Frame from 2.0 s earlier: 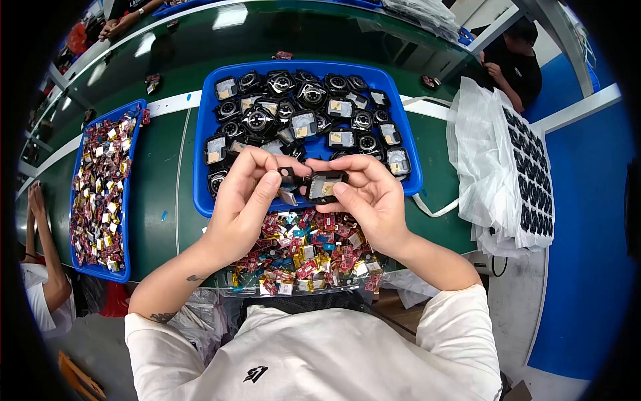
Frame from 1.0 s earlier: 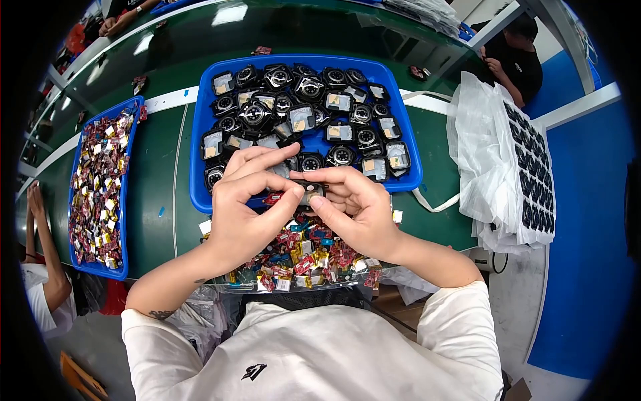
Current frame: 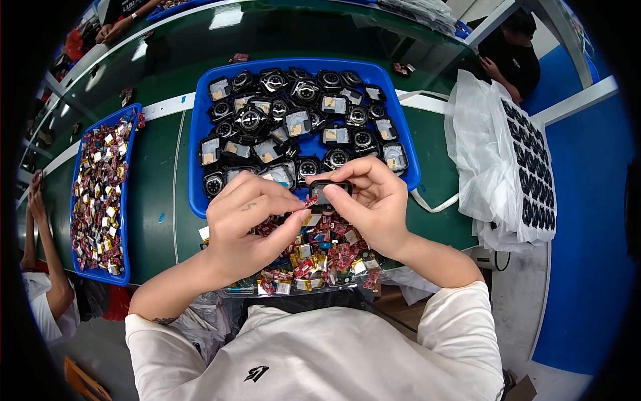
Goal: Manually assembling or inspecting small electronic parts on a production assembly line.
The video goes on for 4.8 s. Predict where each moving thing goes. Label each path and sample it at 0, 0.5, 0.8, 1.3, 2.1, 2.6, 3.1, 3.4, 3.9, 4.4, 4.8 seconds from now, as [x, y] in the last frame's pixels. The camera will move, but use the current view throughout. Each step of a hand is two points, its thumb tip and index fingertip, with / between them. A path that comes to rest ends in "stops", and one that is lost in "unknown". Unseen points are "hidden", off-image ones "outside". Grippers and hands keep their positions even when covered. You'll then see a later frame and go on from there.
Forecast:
black smartwatch case: [329, 193] [327, 195] [321, 194] [320, 204] [316, 202] [301, 211] [334, 171] [403, 72] [445, 77] [442, 79] [437, 82]
red circuit board with battery: [307, 204] [310, 206] [311, 203] [307, 212] [298, 204] [293, 224] [319, 176] [403, 66] [449, 73] [445, 74] [436, 77]
left hand: [298, 212]/[294, 204] [304, 221]/[301, 209] [303, 214]/[294, 208] [302, 215]/[285, 205] [294, 205]/[285, 196] [300, 206]/[293, 200] [284, 174]/[292, 173] [283, 175]/[292, 175] [284, 178]/[292, 180] [287, 175]/[295, 178] [288, 180]/[294, 184]
right hand: [331, 193]/[331, 173] [329, 203]/[331, 190] [325, 206]/[327, 194] [319, 215]/[324, 199] [318, 219]/[302, 206] [323, 209]/[310, 201] [347, 171]/[338, 162] [416, 81]/[411, 73] [428, 80]/[455, 78] [406, 86]/[411, 77] [340, 214]/[318, 213]

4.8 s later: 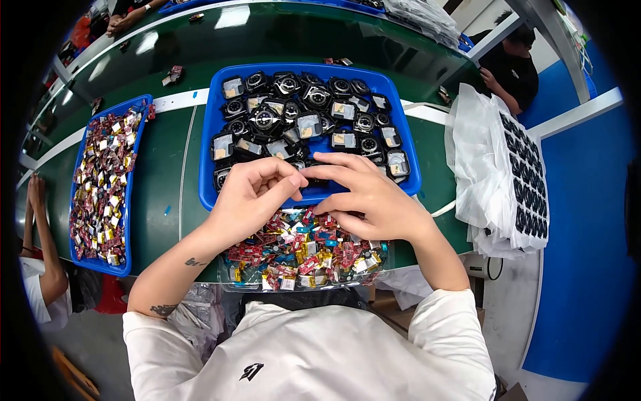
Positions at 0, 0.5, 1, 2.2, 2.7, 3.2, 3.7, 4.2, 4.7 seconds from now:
black smartwatch case: [398, 163] [398, 163] [398, 163] [398, 163] [398, 163] [398, 163] [397, 162] [397, 160] [382, 157]
red circuit board with battery: hidden [319, 219] [313, 217] [289, 210] [281, 207] [279, 203] [274, 193] stops
left hand: [297, 180]/[301, 183] [301, 193]/[302, 194] [305, 214]/[299, 213] [311, 216]/[311, 207] [308, 210]/[304, 208] [305, 208]/[301, 205] [298, 196]/[297, 195] stops
right hand: [343, 215]/[324, 212] [328, 220]/[325, 211] [324, 224]/[324, 215] [327, 220]/[331, 214] [328, 216]/[328, 211] [340, 217]/[352, 213] [401, 156]/[394, 154] [396, 156]/[388, 129] [378, 168]/[381, 153]

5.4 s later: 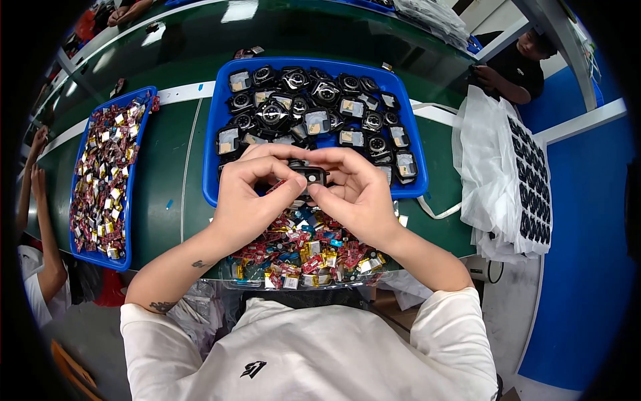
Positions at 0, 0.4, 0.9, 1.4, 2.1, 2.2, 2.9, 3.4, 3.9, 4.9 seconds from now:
black smartwatch case: [309, 177] [308, 180] [318, 180] [332, 175] [338, 182] [335, 182] [356, 139] [437, 96] [430, 91] [430, 91]
red circuit board with battery: [278, 185] [277, 187] [292, 187] [317, 179] [321, 187] [320, 185] [352, 141] [437, 93] [431, 90] [431, 90]
left hand: [299, 182]/[299, 183] [297, 182]/[297, 183] [306, 186]/[304, 181] [306, 195]/[298, 190] [313, 201]/[307, 196] [310, 196]/[305, 194] [308, 197]/[309, 172] [311, 200]/[313, 190] [294, 171]/[300, 169] [306, 186]/[308, 181]
right hand: [313, 187]/[310, 161] [314, 189]/[305, 163] [322, 181]/[314, 161] [333, 174]/[331, 159] [328, 190]/[339, 179] [325, 193]/[339, 181] [362, 141]/[362, 126] [446, 92]/[448, 92] [361, 186]/[345, 181] [319, 236]/[318, 228]

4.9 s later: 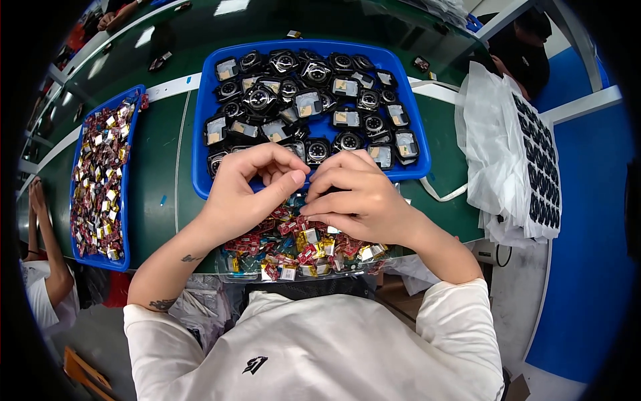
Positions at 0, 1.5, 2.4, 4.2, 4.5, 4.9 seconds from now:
red circuit board with battery: hidden [353, 180] [319, 204] [304, 190] [285, 193] [286, 195]
left hand: [297, 171]/[300, 166] [301, 196]/[308, 179] [313, 209]/[309, 195] [305, 193]/[307, 184] [310, 197]/[307, 192] [311, 206]/[310, 197]
right hand: [316, 224]/[314, 215] [361, 164]/[360, 151] [326, 208]/[324, 194] [330, 188]/[323, 180] [331, 197]/[331, 201] [340, 188]/[337, 192]

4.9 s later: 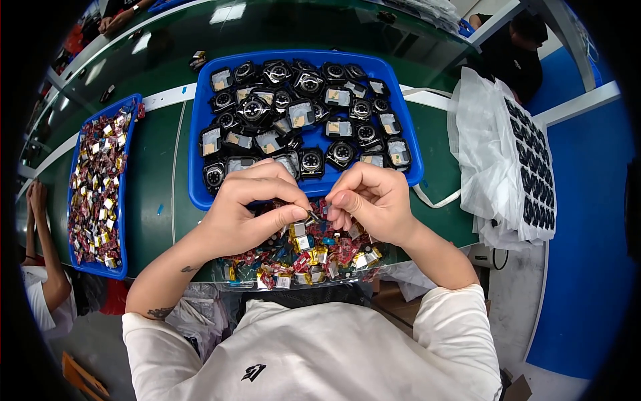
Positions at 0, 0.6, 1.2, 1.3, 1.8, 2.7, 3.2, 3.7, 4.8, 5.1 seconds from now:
black smartwatch case: [365, 134] [368, 141] [396, 114] [396, 125] [315, 199] [313, 208] [312, 210] [316, 193] [334, 195] [331, 194]
red circuit board with battery: [280, 206] [270, 185] [263, 187] [260, 186] [270, 197] [274, 203] [277, 203] [291, 188] [314, 195] [313, 200]
left hand: [304, 216]/[304, 207] [292, 192]/[291, 189] [293, 193]/[291, 191] [292, 191]/[291, 190] [295, 202]/[293, 201] [299, 211]/[296, 206] [300, 208]/[294, 207] [300, 198]/[299, 184] [303, 204]/[277, 185] [303, 199]/[277, 179]
right hand: [333, 197]/[330, 202] [356, 162]/[356, 128] [413, 104]/[399, 100] [409, 109]/[396, 102] [310, 213]/[301, 177] [308, 218]/[293, 189] [314, 211]/[294, 188] [330, 186]/[308, 169] [322, 204]/[316, 181] [324, 196]/[326, 178]

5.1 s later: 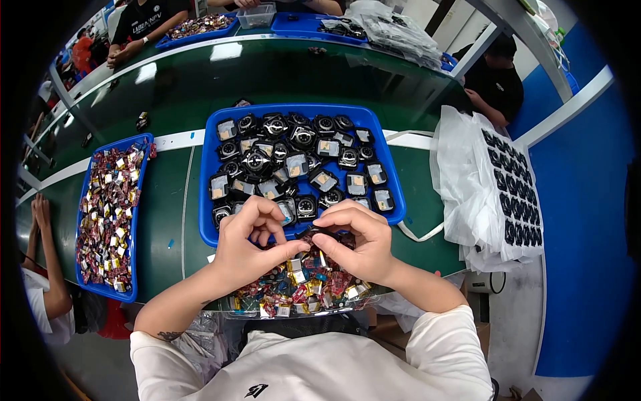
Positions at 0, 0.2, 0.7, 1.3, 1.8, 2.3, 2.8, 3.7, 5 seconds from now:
black smartwatch case: [320, 234] [333, 160] [384, 116] [350, 116] [350, 116] [350, 116] [350, 116] hidden hidden
red circuit board with battery: [306, 239] [330, 160] [378, 109] [350, 113] stops
red circuit board with battery: hidden hidden hidden hidden hidden [289, 245] [296, 236] [298, 232] [298, 243]
left hand: [300, 239]/[277, 222] [281, 213]/[269, 223] [288, 216]/[281, 220] [285, 211]/[281, 218] [284, 215]/[278, 219] [285, 221]/[284, 218] [292, 242]/[292, 233] [292, 242]/[287, 233] [296, 245]/[297, 238]
right hand: [318, 236]/[318, 221] [345, 155]/[346, 147] [378, 106]/[383, 107] [301, 255]/[293, 245] [296, 259]/[298, 244] [304, 247]/[303, 241] [309, 261]/[298, 222] [304, 235]/[300, 221] [307, 240]/[312, 245]

